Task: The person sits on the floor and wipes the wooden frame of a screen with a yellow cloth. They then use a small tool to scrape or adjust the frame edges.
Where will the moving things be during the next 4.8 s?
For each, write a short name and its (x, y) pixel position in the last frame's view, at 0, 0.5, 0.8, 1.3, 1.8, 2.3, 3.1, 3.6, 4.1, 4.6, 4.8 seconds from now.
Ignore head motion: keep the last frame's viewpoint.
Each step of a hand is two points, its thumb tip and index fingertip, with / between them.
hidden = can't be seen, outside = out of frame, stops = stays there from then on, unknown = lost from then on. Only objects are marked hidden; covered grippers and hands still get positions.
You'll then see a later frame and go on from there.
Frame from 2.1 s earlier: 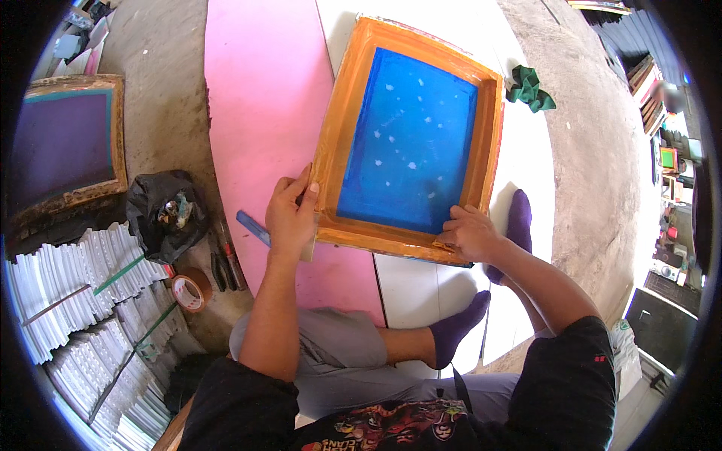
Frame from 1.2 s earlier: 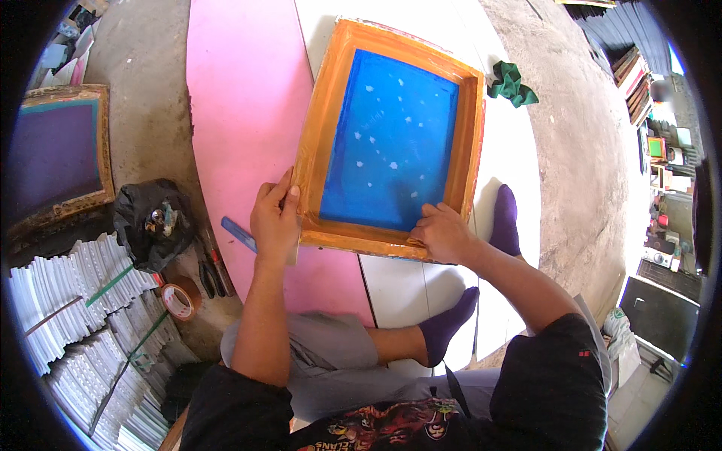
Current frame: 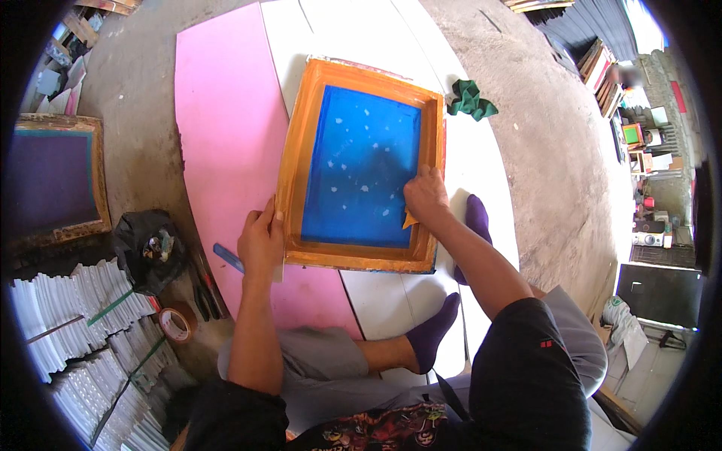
yellow cloth: (410, 220) (401, 241) (401, 230) (405, 165) (406, 139) hidden hidden hidden hidden (320, 88) (345, 93)
left hand: (277, 212)/(273, 197) (290, 211)/(270, 192) (290, 212)/(271, 186) (287, 228)/(270, 198) stops
right hand: (415, 197)/(418, 196) (404, 216)/(409, 216) (406, 202)/(410, 203) (411, 139)/(414, 143) (413, 115)/(416, 116) (373, 105)/(375, 107) (391, 114)/(406, 109) (380, 108)/(396, 101) (357, 104)/(370, 100) (324, 102)/(320, 87) (343, 103)/(347, 92)

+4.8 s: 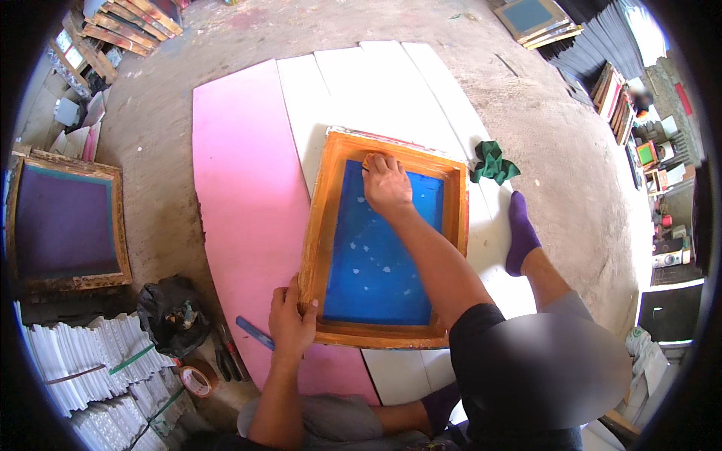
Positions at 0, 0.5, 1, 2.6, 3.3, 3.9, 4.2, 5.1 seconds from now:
yellow cloth: (368, 161) (441, 170) (441, 212) (431, 277) (437, 306) (429, 328) (392, 326) (318, 318)
left hand: (314, 304)/(296, 276) (313, 300)/(296, 273) (314, 297)/(297, 271) (310, 296)/(294, 271) (314, 293)/(298, 268) (300, 288)/(302, 274) stops
right hand: (366, 172)/(370, 159) (423, 180)/(442, 170) (420, 218)/(443, 210) (407, 293)/(432, 271) (436, 320)/(438, 315) (435, 331)/(435, 329) (396, 326)/(396, 324) (323, 318)/(319, 317)

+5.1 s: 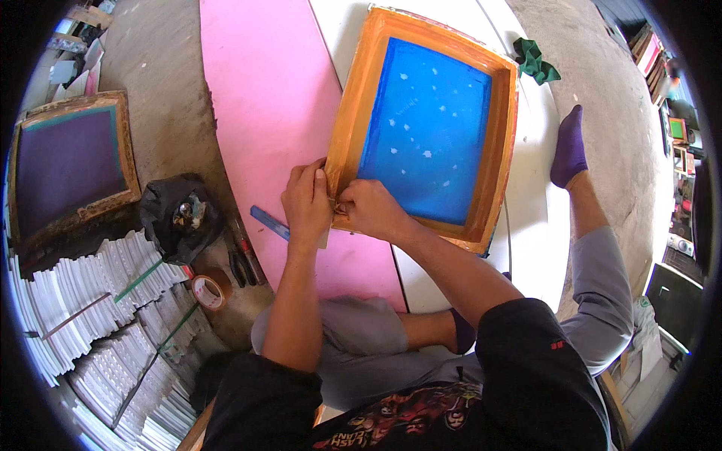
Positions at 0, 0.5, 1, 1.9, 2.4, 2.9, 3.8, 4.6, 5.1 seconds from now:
yellow cloth: (342, 207) (343, 201) (374, 93) (372, 71) (420, 64) (440, 72) (458, 150) (498, 88) (486, 152)
right hand: (347, 207)/(343, 207) (354, 205)/(349, 201) (377, 92)/(375, 88) (379, 61)/(378, 58) (427, 59)/(425, 54) (444, 68)/(445, 63) (461, 143)/(468, 146) (512, 81)/(513, 86) (489, 157)/(490, 150)

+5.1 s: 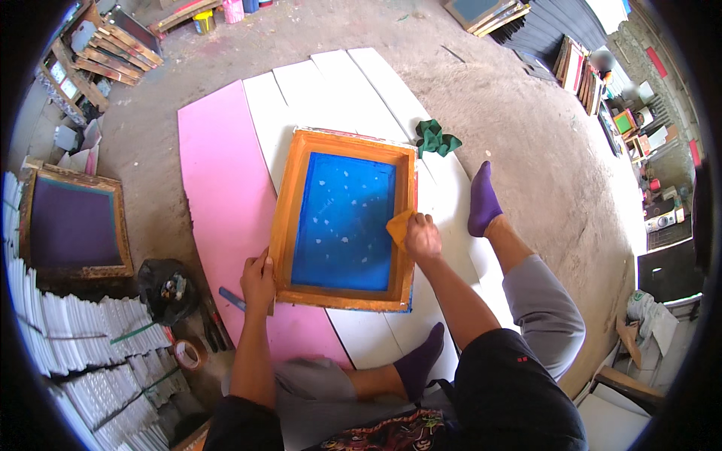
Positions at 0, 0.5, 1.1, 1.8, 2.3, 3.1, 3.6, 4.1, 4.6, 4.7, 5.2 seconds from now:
wooden screen frame with blue mesh: (345, 220) (344, 223) (340, 233) (340, 233) (340, 233) (345, 223) (417, 166) (653, 213) (644, 258) (642, 258) (633, 192)
yellow cloth: (399, 228) (388, 302) (255, 366) (184, 359) (178, 363) (187, 368) stops
left hand: (267, 259)/(265, 249) (282, 273)/(270, 259) (246, 336)/(248, 324) (186, 352)/(187, 349) (189, 341)/(190, 338) (281, 269)/(265, 259) (333, 236)/(312, 199) (651, 299)/(677, 250) (629, 326)/(659, 282) (623, 329)/(654, 285) (520, 373)/(516, 268)
right hand: (409, 231)/(409, 226) (387, 305)/(389, 304) (263, 343)/(254, 326) (193, 349)/(183, 339) (216, 332)/(207, 317) (389, 259)/(406, 247) (442, 229)/(443, 216) (587, 222)/(582, 209) (586, 259)/(583, 251) (585, 261)/(581, 254) (575, 255)/(572, 248)

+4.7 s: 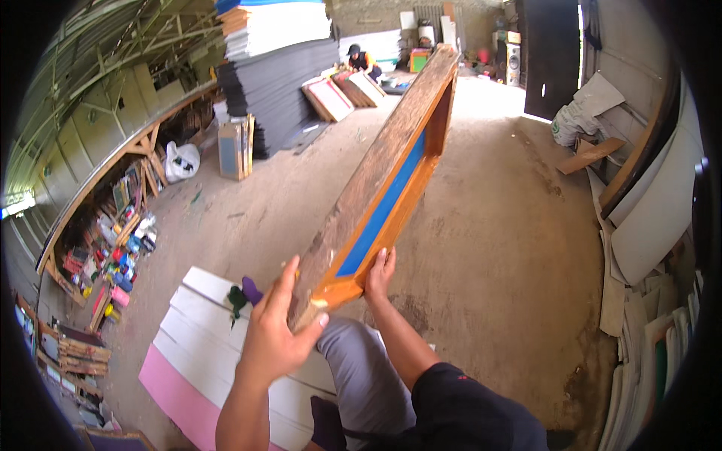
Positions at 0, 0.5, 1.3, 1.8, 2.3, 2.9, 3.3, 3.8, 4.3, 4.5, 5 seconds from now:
wooden screen frame with blue mesh: (381, 192) (260, 219) (134, 377) (153, 419) hidden hidden hidden hidden hidden hidden hidden
left hand: (318, 316)/(291, 257) (245, 408)/(213, 359) outside/(151, 444) outside unknown
right hand: (384, 248)/(388, 241) (324, 281)/(335, 271) (167, 373)/(151, 324) (129, 351)/(102, 341) (93, 427)/(85, 399) unknown

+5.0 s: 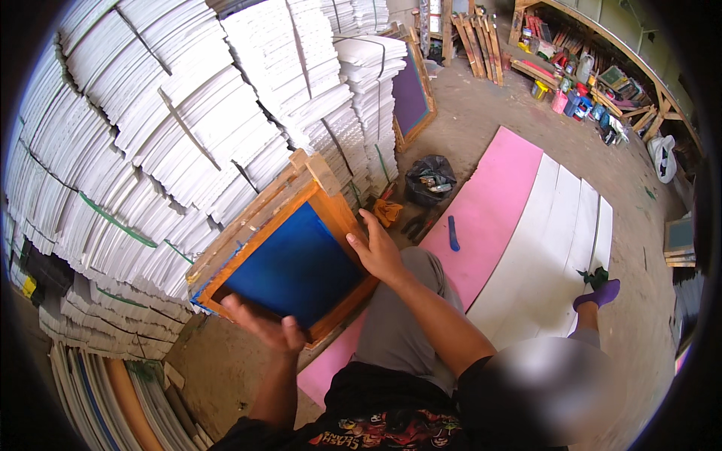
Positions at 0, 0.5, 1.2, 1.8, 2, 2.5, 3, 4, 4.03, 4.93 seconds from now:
wooden screen frame with purple mesh: (411, 94) (411, 94) (411, 94) (411, 94) (411, 94) (400, 80) (422, 81) (535, 121) (538, 126) (523, 268)
left hand: (287, 314)/(234, 299) (415, 226)/(407, 202) (446, 178)/(441, 169) (415, 152)/(405, 149) (408, 152)/(401, 154) (424, 157)/(412, 155) (423, 130)/(397, 119) (499, 158)/(492, 154) (501, 162)/(494, 159) (495, 293)/(487, 298)
right hand: (349, 235)/(363, 210) (415, 234)/(431, 209) (466, 197)/(479, 184) (417, 149)/(423, 136) (398, 135)/(402, 122) (382, 133)/(387, 124) (411, 138)/(412, 137) (500, 192)/(511, 188) (501, 197)/(513, 193) (506, 320)/(510, 311)

